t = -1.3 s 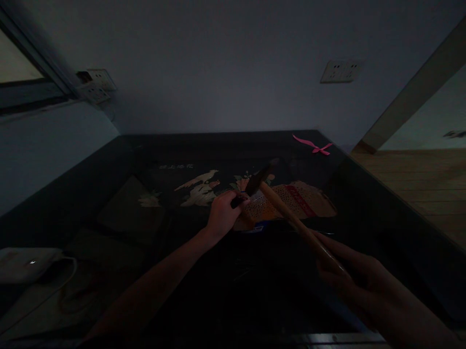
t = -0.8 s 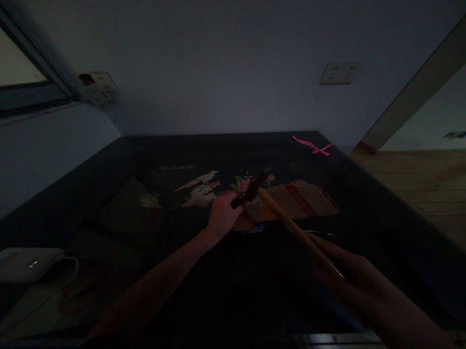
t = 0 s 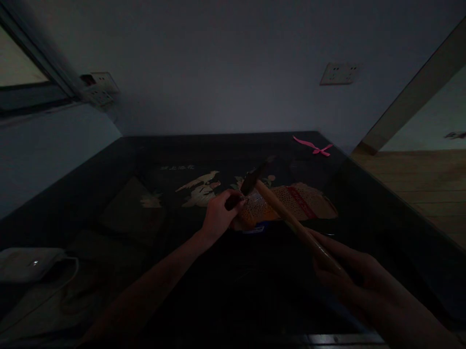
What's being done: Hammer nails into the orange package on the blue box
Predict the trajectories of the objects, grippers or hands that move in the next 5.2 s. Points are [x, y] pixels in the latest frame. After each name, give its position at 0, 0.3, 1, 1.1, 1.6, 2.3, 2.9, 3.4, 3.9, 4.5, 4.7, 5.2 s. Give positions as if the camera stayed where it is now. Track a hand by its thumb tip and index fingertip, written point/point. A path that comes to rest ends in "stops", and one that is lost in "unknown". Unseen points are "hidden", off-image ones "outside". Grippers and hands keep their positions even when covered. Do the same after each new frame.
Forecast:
wooden-handled hammer: [285, 213] [283, 212] [281, 213] [280, 214] [280, 217] [279, 218] [282, 214] [278, 219] [281, 216] [293, 212] [299, 214] [303, 213]
left hand: [242, 203]/[242, 200] [243, 202]/[244, 200] [244, 202]/[244, 201] [244, 202]/[244, 202] [243, 203]/[244, 201] [243, 203]/[244, 202] [242, 203]/[241, 203] [241, 204]/[241, 203] [242, 203]/[241, 203] [242, 202]/[244, 202] [243, 203]/[244, 197] [243, 277]/[241, 271]
right hand: [314, 264]/[304, 232] [309, 260]/[298, 228] [308, 261]/[299, 231] [308, 262]/[295, 230] [312, 266]/[297, 231] [312, 263]/[296, 229] [313, 264]/[298, 230] [311, 265]/[296, 232] [312, 266]/[298, 230] [316, 261]/[308, 234] [319, 265]/[311, 238] [313, 261]/[307, 234]

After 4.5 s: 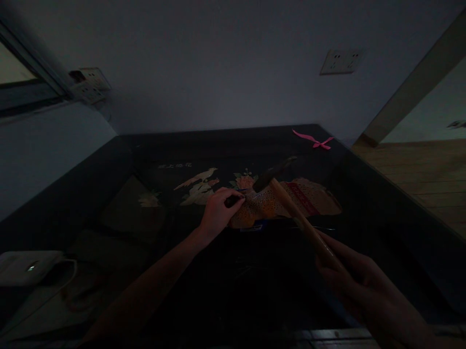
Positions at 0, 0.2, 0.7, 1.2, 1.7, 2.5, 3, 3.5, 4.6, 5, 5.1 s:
wooden-handled hammer: [293, 209] [299, 210] [303, 209] [304, 209] [304, 210] [310, 208] [308, 208] [311, 201] [300, 208] [298, 209] [293, 214]
small metal nail: hidden hidden hidden [252, 266] [254, 248] [254, 186] [253, 190] [254, 196] [253, 196] stops
left hand: [241, 200]/[242, 199] [242, 201]/[242, 195] [243, 275]/[241, 269] [247, 264]/[245, 264] [241, 244]/[242, 245] [251, 189]/[256, 184] [251, 194]/[255, 191] [251, 199]/[252, 198] stops
right hand: [317, 260]/[309, 231] [320, 264]/[312, 235] [314, 259]/[307, 231] [318, 260]/[309, 234] [318, 262]/[312, 236] [319, 255]/[315, 234] [316, 256]/[312, 233] [337, 261]/[326, 225] [333, 264]/[317, 227] [331, 265]/[313, 226] [328, 265]/[310, 228]

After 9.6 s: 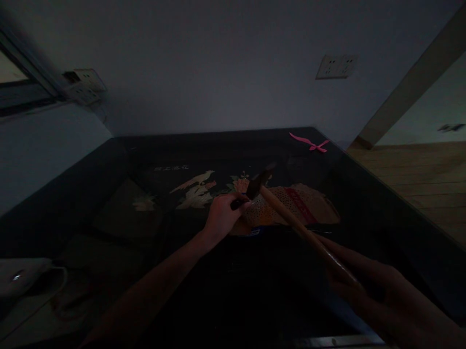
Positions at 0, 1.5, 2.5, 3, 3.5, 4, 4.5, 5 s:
wooden-handled hammer: [292, 219] [296, 215] [297, 216] [292, 222] [298, 220] [309, 219] [310, 218] [313, 219]
small metal nail: hidden hidden hidden hidden hidden hidden [230, 253] [227, 231]
left hand: [246, 204]/[248, 202] [246, 204]/[248, 201] [239, 204]/[241, 202] [241, 204]/[243, 202] [236, 266]/[240, 265] [234, 252]/[235, 254] [218, 249]/[224, 250] [222, 236]/[225, 229]
right hand: [323, 276]/[306, 234] [327, 272]/[313, 235] [311, 265]/[305, 236] [307, 266]/[299, 239] [312, 267]/[305, 240] [325, 274]/[319, 245] [325, 272]/[320, 243] [326, 273]/[323, 245]

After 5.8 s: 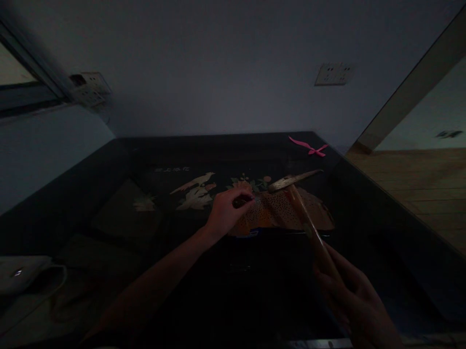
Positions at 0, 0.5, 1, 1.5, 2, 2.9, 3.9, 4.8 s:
wooden-handled hammer: [307, 220] [302, 219] [299, 215] [292, 221] [291, 220] [291, 221] [295, 219] [291, 226]
right hand: [317, 268]/[314, 242] [309, 261]/[306, 237] [307, 259]/[304, 233] [327, 285]/[314, 239] [326, 281]/[308, 236] [325, 275]/[309, 234] [322, 275]/[308, 233] [317, 276]/[303, 238]

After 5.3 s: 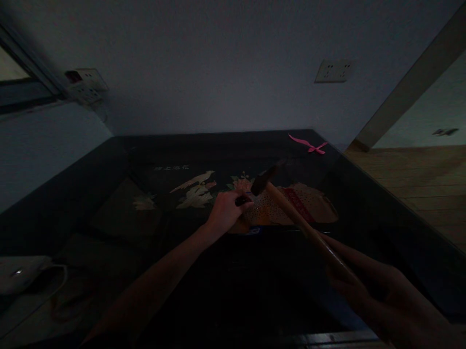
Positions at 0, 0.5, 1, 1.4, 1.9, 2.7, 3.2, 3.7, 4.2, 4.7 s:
wooden-handled hammer: [296, 215] [291, 220] [293, 220] [294, 219] [289, 223] [289, 221] [283, 218] [282, 224] [288, 218] [317, 220]
left hand: [249, 203]/[252, 203] [249, 204]/[251, 203] [249, 204]/[251, 203] [250, 203]/[252, 203] [250, 204]/[250, 203] [242, 203]/[246, 200] [244, 203]/[247, 198] [244, 203]/[246, 198] [244, 204]/[246, 202] [238, 215]/[243, 210]
right hand: [324, 269]/[308, 231] [319, 273]/[304, 235] [320, 275]/[306, 235] [319, 274]/[305, 232] [318, 277]/[303, 236] [318, 276]/[305, 236] [309, 272]/[300, 236] [308, 274]/[298, 240] [317, 276]/[306, 239] [340, 288]/[329, 251]

